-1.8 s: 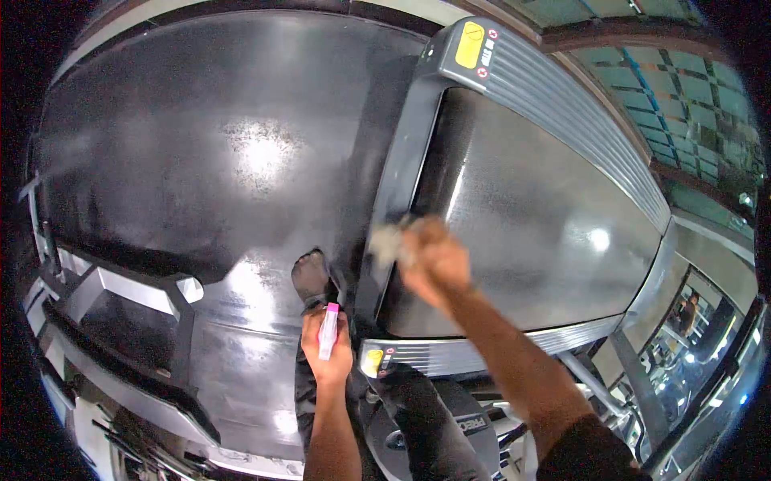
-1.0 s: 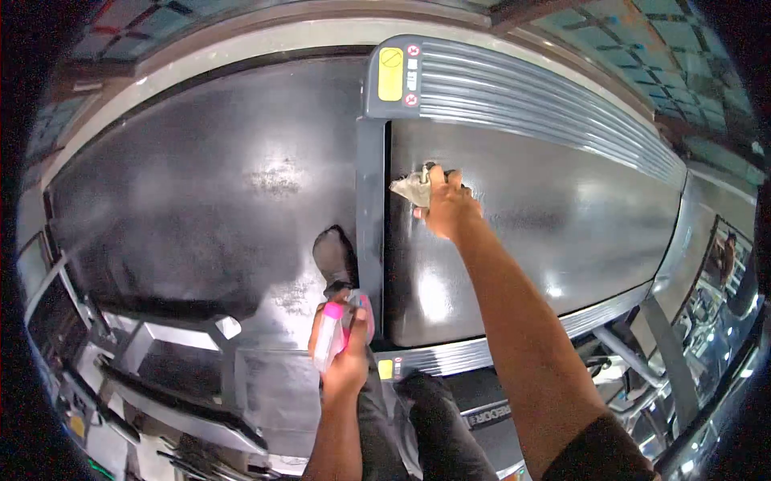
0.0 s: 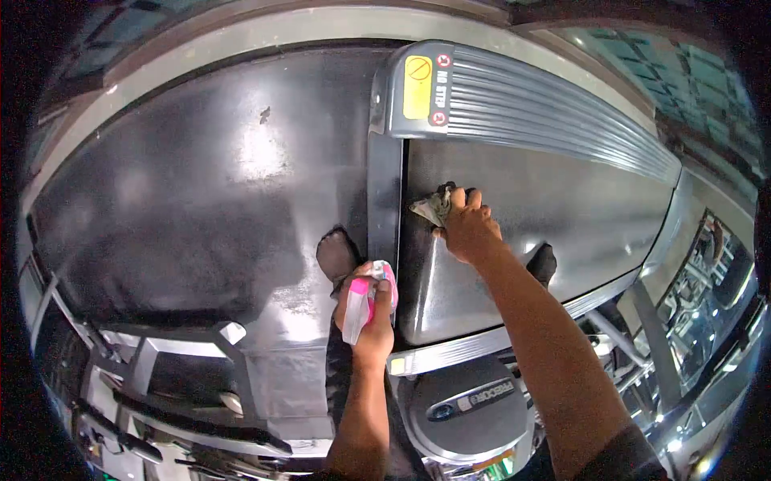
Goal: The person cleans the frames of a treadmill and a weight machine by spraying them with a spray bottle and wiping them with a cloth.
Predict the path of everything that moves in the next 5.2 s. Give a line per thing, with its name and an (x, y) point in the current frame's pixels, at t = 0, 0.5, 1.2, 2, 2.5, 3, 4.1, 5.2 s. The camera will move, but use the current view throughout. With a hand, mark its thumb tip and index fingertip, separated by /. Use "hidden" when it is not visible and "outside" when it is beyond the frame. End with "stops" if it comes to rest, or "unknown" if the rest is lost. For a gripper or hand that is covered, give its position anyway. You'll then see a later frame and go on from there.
spray bottle with pink nozzle: (366, 298) (369, 284) (383, 277) (389, 278) (391, 278) (393, 276) (396, 269) (388, 274)
beige cleaning cloth: (436, 207) (427, 197) (505, 105) (458, 93) (548, 128) (538, 142) (461, 61) (568, 98)
left hand: (381, 283)/(368, 269) (383, 273)/(370, 267) (395, 266)/(384, 260) (396, 265)/(387, 261) (399, 265)/(388, 259) (401, 262)/(392, 257) (404, 257)/(392, 247) (395, 261)/(383, 255)
right hand: (437, 235)/(460, 202) (440, 214)/(438, 183) (515, 133)/(509, 102) (481, 120)/(469, 82) (561, 149)/(557, 120) (559, 171)/(535, 139) (492, 87)/(465, 51) (571, 112)/(571, 91)

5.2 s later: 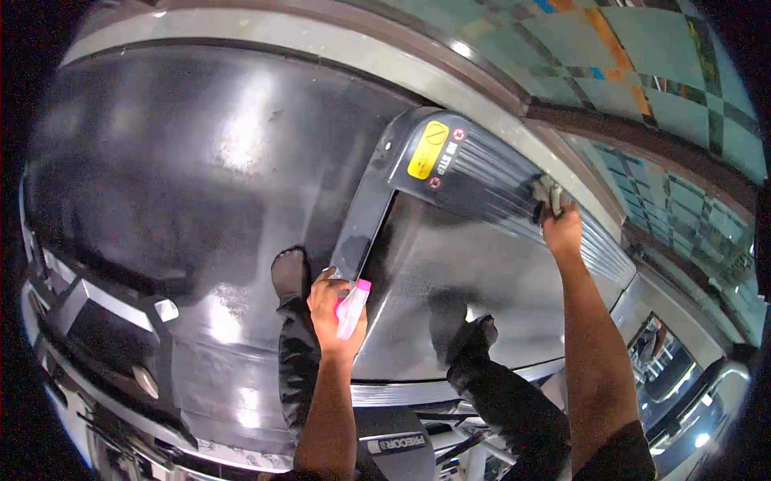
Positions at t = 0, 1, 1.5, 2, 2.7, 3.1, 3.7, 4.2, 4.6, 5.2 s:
spray bottle with pink nozzle: (347, 305) (355, 307) (352, 308) (358, 307) (359, 306) (353, 309) (373, 314) (364, 314) stops
beige cleaning cloth: (549, 196) (440, 173) (544, 228) (494, 161) (477, 159) (533, 190) (472, 187) (516, 210) (499, 199) (543, 225)
left hand: (356, 296)/(349, 288) (363, 301)/(358, 291) (361, 300)/(355, 291) (368, 299)/(363, 291) (367, 293)/(362, 288) (362, 301)/(355, 292) (377, 311)/(377, 299) (372, 305)/(369, 295) stops
right hand: (547, 208)/(553, 191) (444, 190)/(461, 150) (542, 240)/(549, 227) (486, 196)/(485, 162) (496, 183)/(497, 152) (522, 204)/(534, 190) (477, 222)/(483, 182) (516, 223)/(529, 190) (492, 222)/(496, 198) (534, 220)/(548, 232)

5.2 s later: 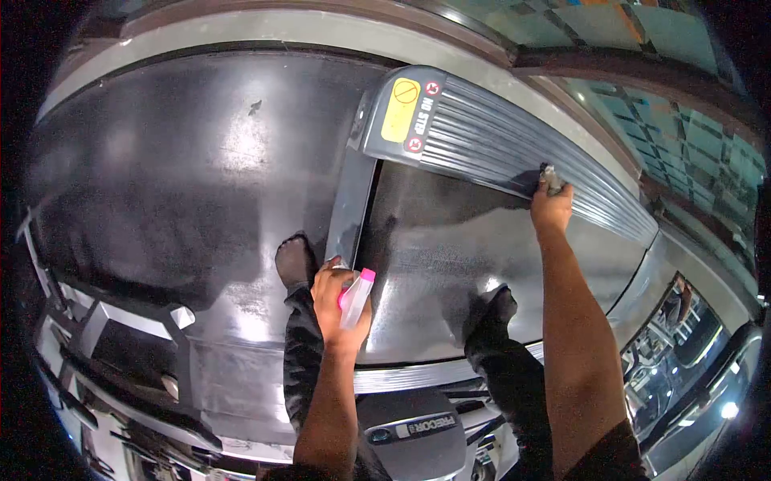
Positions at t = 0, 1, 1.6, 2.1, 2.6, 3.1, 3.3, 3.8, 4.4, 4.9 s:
spray bottle with pink nozzle: (351, 295) (352, 294) (346, 290) (352, 292) (338, 296) (337, 298) (335, 299) (351, 301) stops
beige cleaning cloth: (551, 180) (544, 173) (513, 153) (458, 135) (500, 164) (464, 167) (520, 183) (458, 156) (534, 189) (481, 187)
left hand: (359, 281)/(352, 277) (363, 285)/(357, 276) (357, 282)/(350, 273) (364, 278)/(358, 272) (347, 283)/(340, 278) (348, 287)/(340, 279) (346, 290)/(337, 283) (361, 288)/(356, 282) stops
right hand: (539, 176)/(557, 189) (535, 171)/(548, 171) (521, 171)/(534, 165) (439, 162)/(462, 145) (502, 185)/(518, 162) (472, 199)/(489, 166) (518, 203)/(533, 183) (445, 185)/(463, 163) (523, 200)/(539, 193) (492, 212)/(501, 173)

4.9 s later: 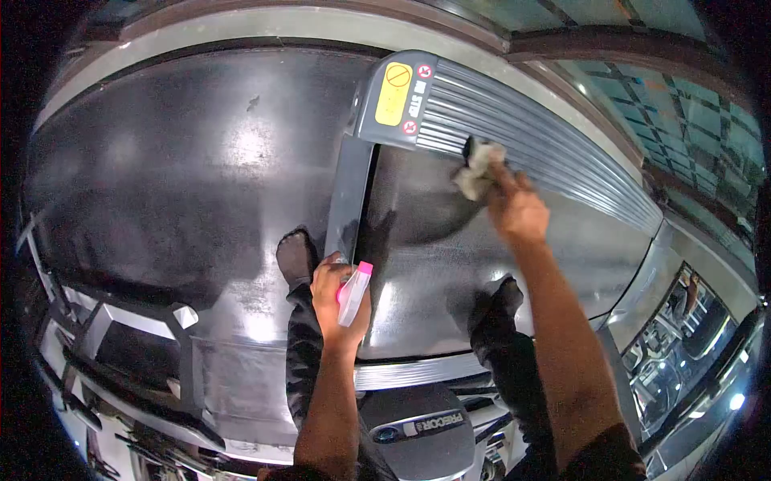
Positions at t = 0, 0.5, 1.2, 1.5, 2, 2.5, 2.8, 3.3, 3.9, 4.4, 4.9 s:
spray bottle with pink nozzle: (348, 290) (353, 291) (340, 307) (352, 356) (422, 355) (566, 249) (559, 233) (559, 233) (551, 234) stops
beige cleaning cloth: (479, 170) (482, 131) (542, 241) (495, 299) (537, 281) (587, 233) (613, 202) (588, 160) (562, 119) (626, 189) (567, 169)
left hand: (358, 274)/(351, 270) (363, 276)/(356, 270) (350, 298)/(342, 290) (370, 343)/(360, 341) (449, 344)/(440, 342) (576, 247)/(574, 246) (568, 229)/(564, 230) (567, 226)/(558, 229) (557, 226)/(552, 228) stops
right hand: (493, 195)/(499, 155) (462, 151)/(472, 132) (544, 247)/(544, 230) (516, 312)/(521, 286) (544, 302)/(552, 287) (588, 254)/(598, 244) (621, 213)/(628, 204) (579, 180)/(578, 164) (558, 149)/(554, 134) (608, 197)/(623, 187) (577, 197)/(573, 186)

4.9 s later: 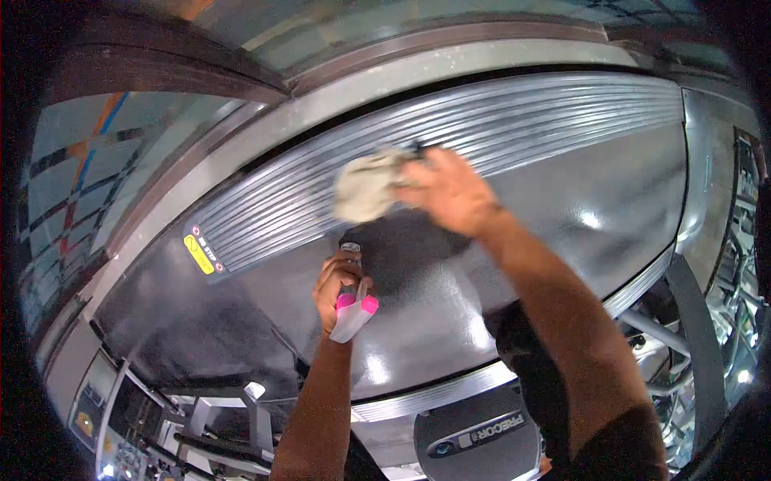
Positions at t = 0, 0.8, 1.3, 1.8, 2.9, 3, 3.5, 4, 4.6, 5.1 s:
spray bottle with pink nozzle: (349, 295) (350, 293) (347, 293) (347, 294) (347, 297) (348, 296) (318, 332) (236, 457) outside hidden
beige cleaning cloth: (371, 184) (397, 148) (509, 120) (523, 104) (433, 121) (372, 150) (416, 143) (278, 365) outside hidden
left hand: (372, 277)/(353, 285) (373, 274)/(354, 284) (373, 276)/(355, 286) (371, 276)/(354, 284) (371, 277)/(354, 285) (374, 277)/(357, 286) (333, 314)/(323, 313) (249, 445)/(242, 445) outside unknown
right hand: (418, 202)/(402, 192) (441, 201)/(414, 180) (489, 165)/(493, 127) (550, 151)/(540, 119) (429, 187)/(415, 164) (402, 211)/(375, 196) (401, 201)/(392, 166) (278, 390)/(284, 360) outside unknown

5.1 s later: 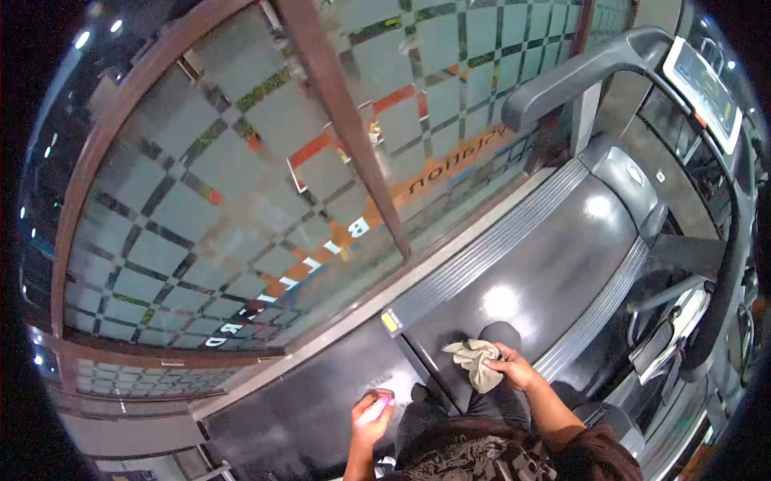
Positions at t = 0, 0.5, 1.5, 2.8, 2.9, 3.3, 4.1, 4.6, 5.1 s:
spray bottle with pink nozzle: (376, 408) (500, 346) (562, 74) (610, 54) (608, 53) (609, 23) (597, 28) (597, 41) (599, 41)
beige cleaning cloth: (477, 362) (604, 272) (620, 75) (609, 27) (607, 26) (607, 22) (611, 27) (634, 20) (621, 21)
left hand: (392, 401)/(389, 400) (535, 337)/(523, 332) (589, 77)/(578, 82) (607, 52)/(603, 52) (608, 52)/(604, 53) (611, 25)/(605, 21) (598, 27)/(588, 22) (593, 40)/(597, 40) (595, 39)/(597, 37)
right hand: (483, 361)/(480, 352) (613, 274)/(604, 263) (630, 77)/(622, 77) (615, 35)/(611, 28) (616, 37)/(613, 30) (616, 33)/(614, 27) (620, 36)/(615, 27) (639, 25)/(635, 17) (631, 28)/(626, 21)

